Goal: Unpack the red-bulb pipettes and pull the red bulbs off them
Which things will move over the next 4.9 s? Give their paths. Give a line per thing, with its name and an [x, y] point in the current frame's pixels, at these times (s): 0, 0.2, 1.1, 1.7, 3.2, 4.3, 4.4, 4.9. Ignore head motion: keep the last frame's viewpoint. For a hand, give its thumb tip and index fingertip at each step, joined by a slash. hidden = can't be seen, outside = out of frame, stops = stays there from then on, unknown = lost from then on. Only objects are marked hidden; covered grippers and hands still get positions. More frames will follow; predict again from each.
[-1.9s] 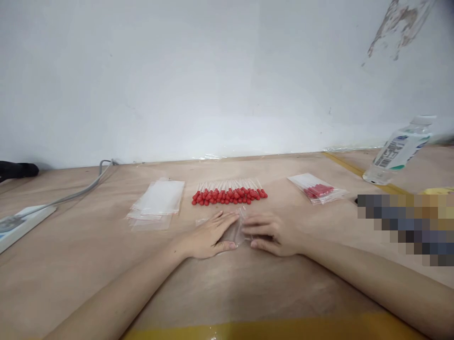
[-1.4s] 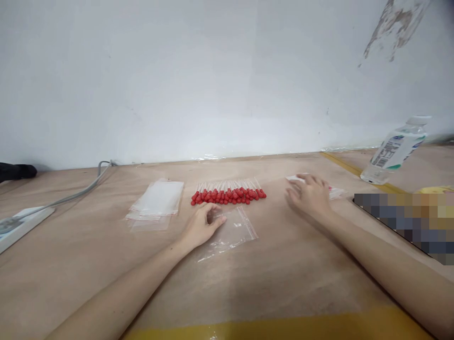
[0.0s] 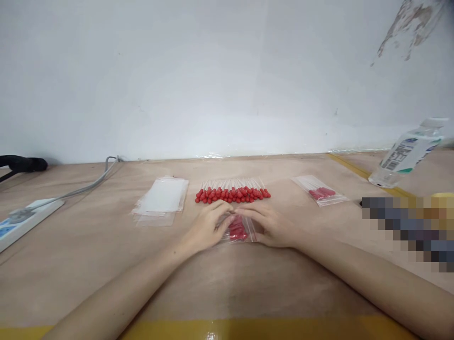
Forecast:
bunch of red-bulb pipettes: hidden hidden hidden hidden hidden [241, 220] [247, 213] [282, 192]
left hand: [231, 215]/[235, 215] [239, 227]/[244, 218] [242, 221]/[249, 225] [242, 223]/[249, 223] [236, 226]/[242, 212] [234, 236]/[235, 213] stops
right hand: [248, 237]/[237, 215] [254, 228]/[253, 216] [252, 227]/[250, 228] [253, 227]/[251, 230] [251, 219]/[248, 224] [248, 217]/[246, 217] [252, 215]/[252, 213] [292, 185]/[285, 180]

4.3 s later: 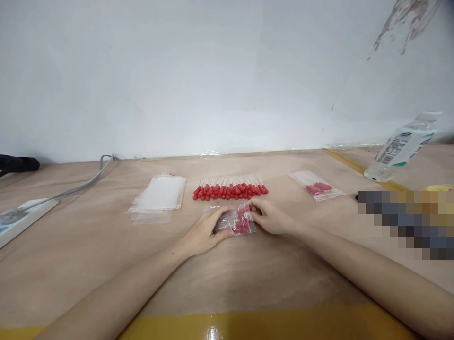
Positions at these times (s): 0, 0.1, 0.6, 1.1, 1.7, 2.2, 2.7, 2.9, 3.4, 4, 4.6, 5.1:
clear zip bag: [231, 220] [231, 220] [230, 221] [230, 221] [230, 221] [230, 221] [229, 223] [230, 222] [227, 222] [225, 225] [221, 227] [180, 194]
clear zip bag: [315, 185] [315, 185] [315, 185] [315, 185] [315, 185] [315, 185] [315, 185] [315, 185] [315, 185] [315, 185] [312, 182] [300, 160]
bunch of red-bulb pipettes: [239, 216] [245, 210] [279, 188] [262, 186] [264, 187] [263, 186] [263, 186] [263, 186] hidden hidden hidden hidden
bunch of red-bulb pipettes: hidden [233, 228] [233, 227] [233, 226] [233, 226] [233, 225] [234, 225] [241, 221] [280, 166] [269, 188] stops
left hand: [233, 232]/[234, 210] [233, 231]/[234, 210] [233, 232]/[234, 212] [232, 232]/[234, 213] [232, 232]/[234, 214] [233, 233]/[233, 210] [233, 231]/[233, 211] [233, 232]/[233, 210] [232, 234]/[233, 222] [234, 238]/[242, 218] [216, 217]/[215, 209] [183, 185]/[177, 186]
right hand: [246, 214]/[244, 213] [250, 211]/[250, 209] [290, 181]/[283, 176] [276, 187]/[264, 182] [266, 194]/[263, 183] [249, 223]/[248, 218] [245, 232]/[245, 227] [249, 226]/[247, 218] [290, 169]/[286, 165] [275, 195]/[269, 187] [304, 186]/[307, 184] [301, 173]/[295, 165]

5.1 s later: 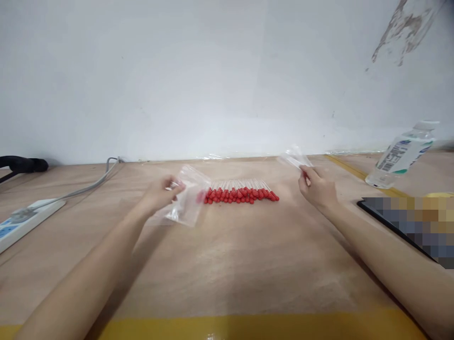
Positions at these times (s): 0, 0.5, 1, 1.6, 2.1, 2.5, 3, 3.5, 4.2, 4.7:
clear zip bag: [184, 196] [166, 194] [167, 196] [167, 196] hidden hidden hidden hidden hidden hidden
clear zip bag: [301, 165] [225, 231] [231, 230] [231, 230] [229, 231] [228, 232] [229, 232] [230, 231] [236, 228] [239, 222]
left hand: [187, 188]/[181, 188] [169, 183]/[157, 172] [248, 231]/[255, 218] [249, 231]/[255, 217] [245, 227]/[258, 222] [245, 225]/[253, 227] [244, 225]/[247, 230] [243, 227]/[242, 229] [234, 241]/[235, 211] [239, 234]/[241, 212]
right hand: [302, 178]/[297, 170] [238, 245]/[228, 237] [260, 221]/[259, 222] [255, 227]/[257, 227] [254, 228]/[256, 232] [255, 229]/[251, 232] [253, 231]/[253, 232] [255, 227]/[254, 233] [251, 225]/[249, 227] [248, 230]/[244, 216]

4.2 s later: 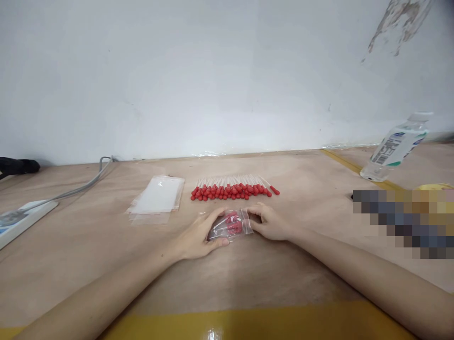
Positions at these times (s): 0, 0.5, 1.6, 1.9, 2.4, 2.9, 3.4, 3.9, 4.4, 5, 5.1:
bunch of red-bulb pipettes: hidden [233, 217] [276, 176] [266, 183] [270, 187] [269, 187] [269, 187] hidden hidden hidden hidden
bunch of red-bulb pipettes: hidden hidden [233, 224] [233, 224] [232, 224] [232, 225] [237, 224] [285, 171] [269, 186] stops
left hand: [228, 237]/[230, 208] [233, 231]/[235, 209] [231, 231]/[231, 211] [231, 232]/[232, 212] [232, 231]/[232, 212] [234, 234]/[234, 211] [233, 242]/[234, 209] [226, 227]/[232, 218] [230, 237]/[238, 217] [226, 226]/[236, 217] [219, 213]/[229, 216]
right hand: [245, 221]/[243, 223] [242, 226]/[238, 213] [282, 180]/[277, 176] [272, 188]/[265, 184] [269, 195]/[270, 178] [245, 228]/[241, 221] [244, 224]/[247, 220] [294, 172]/[293, 167] [273, 188]/[264, 184] [269, 196]/[263, 187] [258, 220]/[248, 207]

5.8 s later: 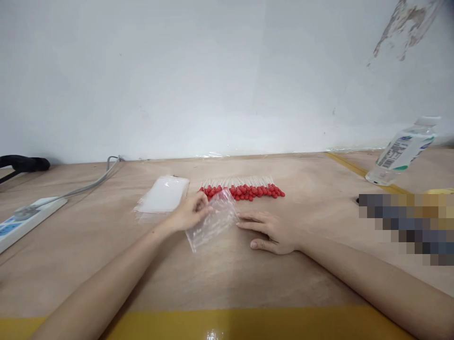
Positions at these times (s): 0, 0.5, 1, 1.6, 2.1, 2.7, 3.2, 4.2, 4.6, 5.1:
clear zip bag: [212, 220] [164, 193] [161, 191] stops
clear pipette tube: hidden hidden [205, 184] [221, 170] [244, 216] [245, 218] stops
red pipette bulb: hidden hidden [200, 195] [213, 180] [230, 215] [232, 219] stops
left hand: [210, 205]/[205, 203] [162, 194]/[166, 189] [204, 188]/[202, 187] [210, 182]/[207, 185] [224, 217]/[223, 216] [238, 223]/[241, 216] [238, 223]/[241, 216] [238, 223]/[244, 222] [237, 224]/[243, 225] [236, 225]/[241, 221]
right hand: [253, 248]/[238, 226] [253, 246]/[239, 227] [253, 246]/[239, 227] [253, 235]/[244, 220] [251, 223]/[243, 208] [249, 219]/[245, 218] [245, 221]/[238, 217] [247, 222]/[241, 223] [247, 224]/[241, 225] [244, 226]/[235, 221]

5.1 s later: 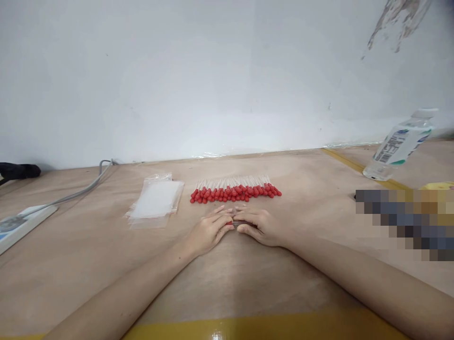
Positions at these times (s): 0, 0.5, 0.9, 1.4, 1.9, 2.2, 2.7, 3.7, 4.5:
clear pipette tube: [238, 223] [239, 224] [240, 227] [240, 228] [245, 211] [246, 208] [239, 206] [241, 209] [239, 205]
red pipette bulb: [228, 224] [229, 225] [231, 227] [228, 228] [209, 218] [199, 213] [191, 215] hidden hidden
red-bulb pipette: hidden hidden hidden hidden hidden hidden hidden [222, 191] [235, 221]
left hand: [232, 228]/[237, 224] [233, 225]/[239, 224] [233, 227]/[241, 229] [233, 231]/[239, 229] [211, 215]/[214, 214] [201, 214]/[203, 206] [197, 214]/[192, 208] [231, 192]/[225, 191] [221, 226]/[224, 216]
right hand: [240, 229]/[231, 224] [241, 226]/[237, 229] [242, 231]/[240, 231] [247, 231]/[240, 227] [257, 214]/[248, 208] [254, 212]/[250, 213] [241, 214]/[242, 218] [239, 222]/[241, 205] [245, 224]/[238, 219]

